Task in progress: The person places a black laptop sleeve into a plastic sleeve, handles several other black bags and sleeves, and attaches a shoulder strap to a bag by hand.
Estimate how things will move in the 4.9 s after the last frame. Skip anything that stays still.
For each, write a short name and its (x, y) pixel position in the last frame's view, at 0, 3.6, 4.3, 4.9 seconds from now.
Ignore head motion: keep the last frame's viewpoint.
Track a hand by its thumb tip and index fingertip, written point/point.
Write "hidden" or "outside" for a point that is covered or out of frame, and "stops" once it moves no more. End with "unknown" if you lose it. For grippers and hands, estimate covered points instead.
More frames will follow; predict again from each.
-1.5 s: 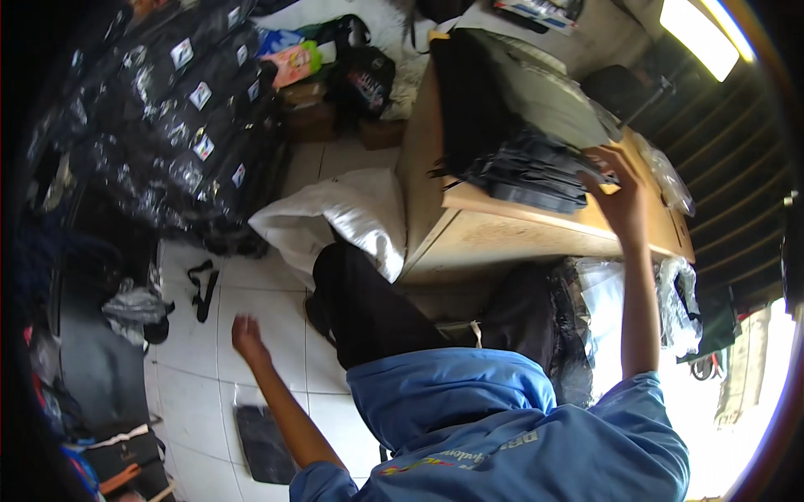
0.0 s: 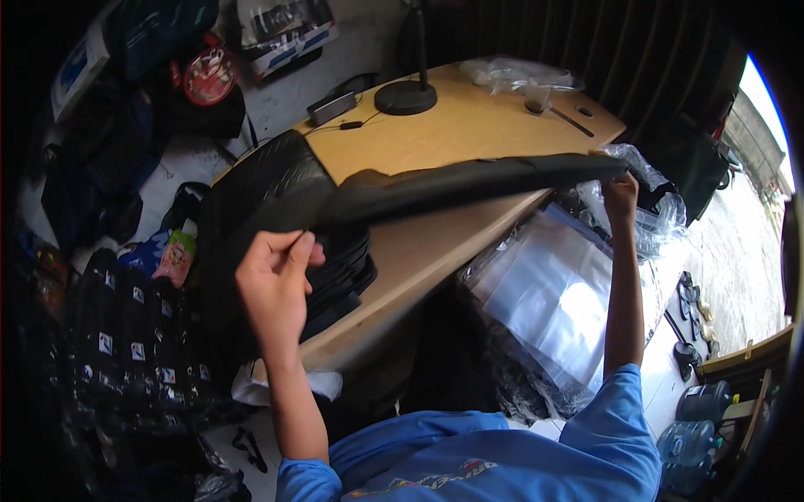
bunch of black shoulder straps: hidden outside (429, 46) (413, 107)
left hand: (305, 232)/(302, 237) outside (363, 79)/(364, 63) (347, 98)/(351, 86)

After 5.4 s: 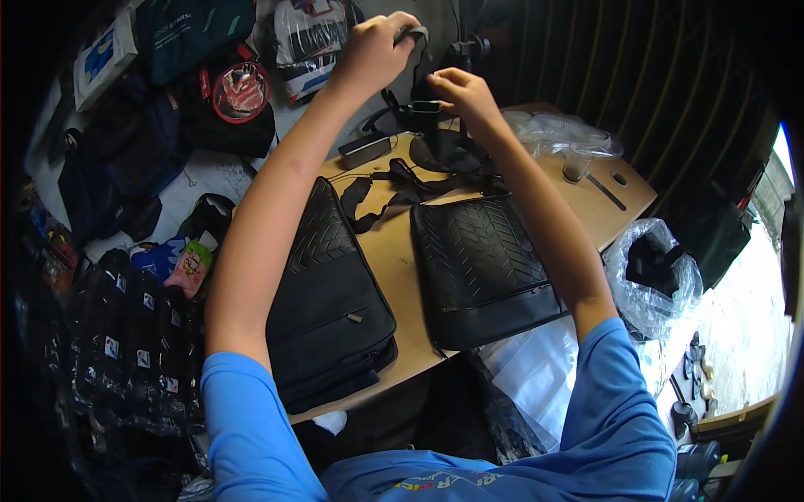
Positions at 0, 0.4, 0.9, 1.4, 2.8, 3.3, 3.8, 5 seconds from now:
black laptop sleeve with chevron panel: (496, 266) (496, 266) (496, 266) (496, 266) (496, 266) (496, 266) (496, 266) (511, 256)
black shoulder strap with metal clips: (421, 69) (466, 57) (397, 79) (361, 332) (468, 379) (424, 408) (460, 352) (557, 376)
left hand: (409, 33)/(417, 19) outside (339, 168)/(376, 145) (317, 348)/(318, 314) (402, 388)/(426, 364) (410, 360)/(451, 358) (479, 313)/(489, 278) (500, 301)/(503, 296)
right hand: (428, 75)/(427, 77) outside unknown

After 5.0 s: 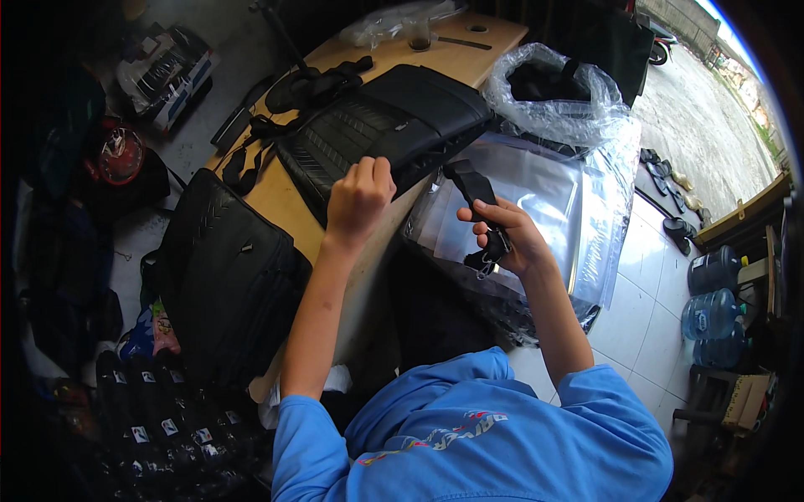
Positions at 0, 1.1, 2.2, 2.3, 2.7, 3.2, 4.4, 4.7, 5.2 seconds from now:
black laptop sleeve with chevron panel: (383, 132) (395, 136) (393, 141) (392, 145) (398, 139) stops
clear plastic sleeve: (521, 207) (521, 207) (521, 207) (521, 207) (521, 207) (506, 215) (212, 73) (271, 74) (229, 62)
left hand: (386, 172)/(382, 164) (415, 180)/(397, 177) (499, 107)/(499, 101) (497, 103)/(499, 97) (505, 182)/(504, 179) (446, 228)/(426, 213) unknown
right hand: (482, 193)/(473, 195) (509, 137)/(508, 128) (394, 265)/(404, 259) (398, 264)/(411, 258) (520, 258)/(529, 238) (540, 237)/(541, 232) (178, 148)/(166, 102) (252, 134)/(235, 118) (216, 105)/(190, 105)

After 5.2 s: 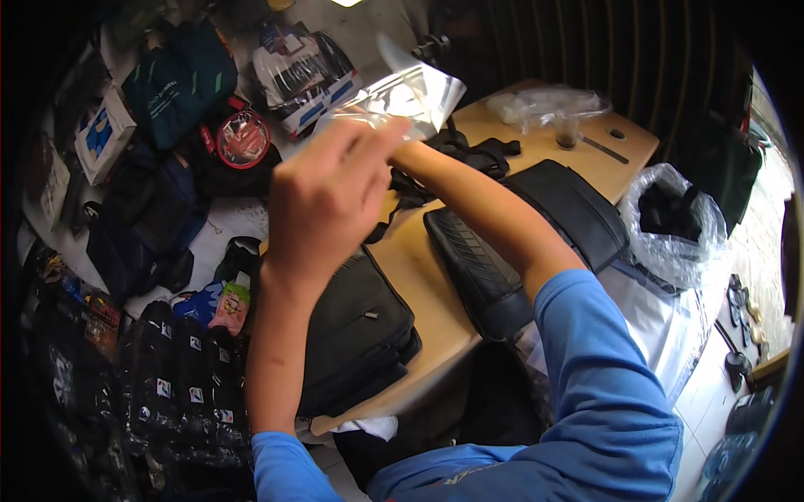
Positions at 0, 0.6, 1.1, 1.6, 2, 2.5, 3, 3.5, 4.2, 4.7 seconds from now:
clear plastic sleeve: (389, 107) (388, 215) (420, 218) (424, 212) (429, 215) (436, 217) (422, 229) (438, 239) (432, 213) (456, 235)
left hand: (360, 148)/(397, 120) (437, 241)/(430, 237) (406, 176)/(393, 187) (446, 224)/(442, 213) (443, 180)/(431, 186) (427, 150)/(407, 155) (511, 223)/(496, 226) (477, 203)/(462, 205) (477, 211)/(472, 207) (476, 194)/(470, 190)
right hand: (360, 138)/(333, 127) (455, 226)/(445, 234) (468, 257)/(469, 256) (478, 205)/(482, 214) (497, 211)/(501, 192) (510, 244)/(501, 208) (430, 214)/(425, 203) (442, 246)/(433, 238) (422, 246)/(418, 201) (599, 176)/(613, 172)

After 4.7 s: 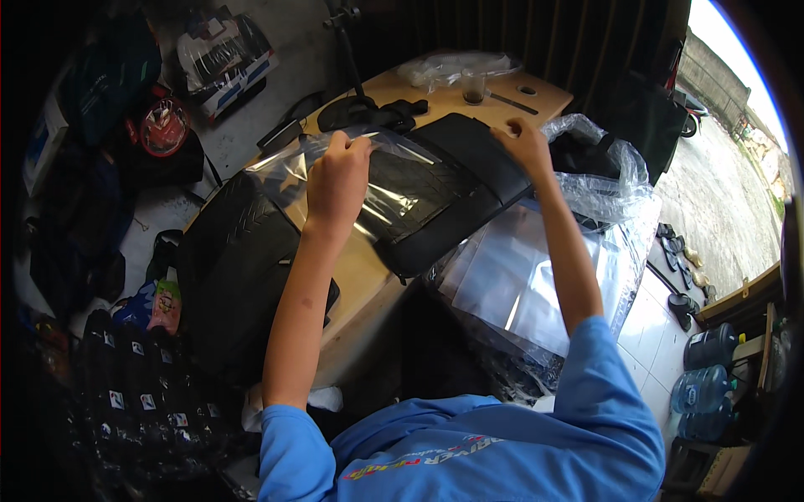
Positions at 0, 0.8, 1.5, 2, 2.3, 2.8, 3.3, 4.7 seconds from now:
black laptop sleeve with chevron panel: (442, 191) (502, 211) (511, 248) (486, 261) (495, 255) (493, 257) (493, 243) (493, 253)
clear plastic sleeve: (352, 178) (319, 182) (331, 186) (336, 186) (338, 193) (340, 188) (344, 191) (338, 202)
left hand: (370, 144)/(365, 141) (359, 141)/(357, 138) (406, 168)/(399, 168) (414, 207)/(413, 199) (414, 211)/(409, 207) (422, 197)/(428, 187) (371, 244)/(370, 227) (362, 273)/(361, 257)
right hand: (495, 123)/(511, 120) (600, 209)/(591, 181) (619, 251)/(608, 252) (583, 278)/(567, 275) (579, 277)/(568, 272) (575, 282)/(567, 269) (579, 265)/(564, 264) (579, 279)/(571, 274)

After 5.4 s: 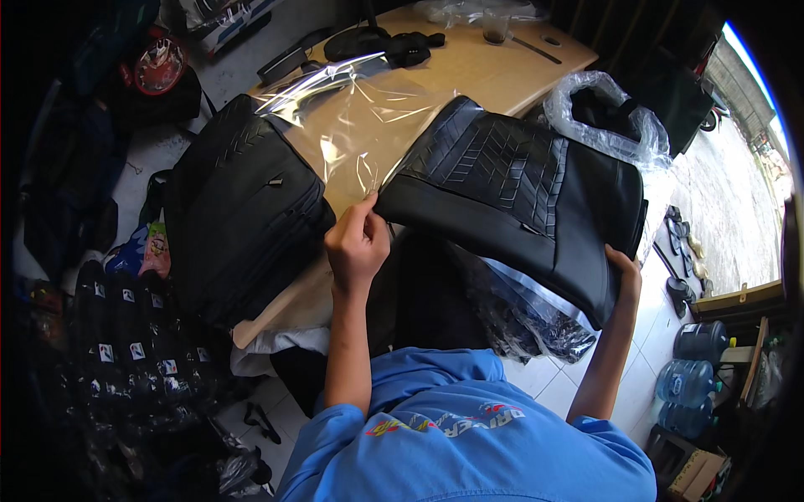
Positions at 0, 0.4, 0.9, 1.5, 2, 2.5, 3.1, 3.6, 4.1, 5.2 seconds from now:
black laptop sleeve with chevron panel: (521, 201) (523, 210) (529, 218) (524, 214) (518, 205) (516, 205) (520, 202) (523, 183) (498, 181) (498, 179)
clear plastic sleeve: (356, 123) (357, 120) (369, 118) (378, 112) (367, 106) (381, 112) (373, 125) (387, 126) (421, 131) (459, 131)
left hand: (366, 205)/(371, 191) (359, 202)/(364, 190) (367, 202)/(373, 196) (385, 193)/(392, 184) (395, 181)/(398, 171) (437, 150)/(435, 144) (513, 81)/(495, 90) (555, 74)/(538, 85) (569, 89)/(557, 101) (477, 166)/(471, 160)
right hand: (606, 246)/(604, 237) (606, 265)/(610, 249) (613, 267)/(617, 252) (600, 268)/(602, 248) (569, 272)/(576, 251) (581, 258)/(572, 244) (596, 257)/(591, 227) (604, 238)/(596, 216) (574, 230)/(566, 216) (523, 242)/(527, 221)

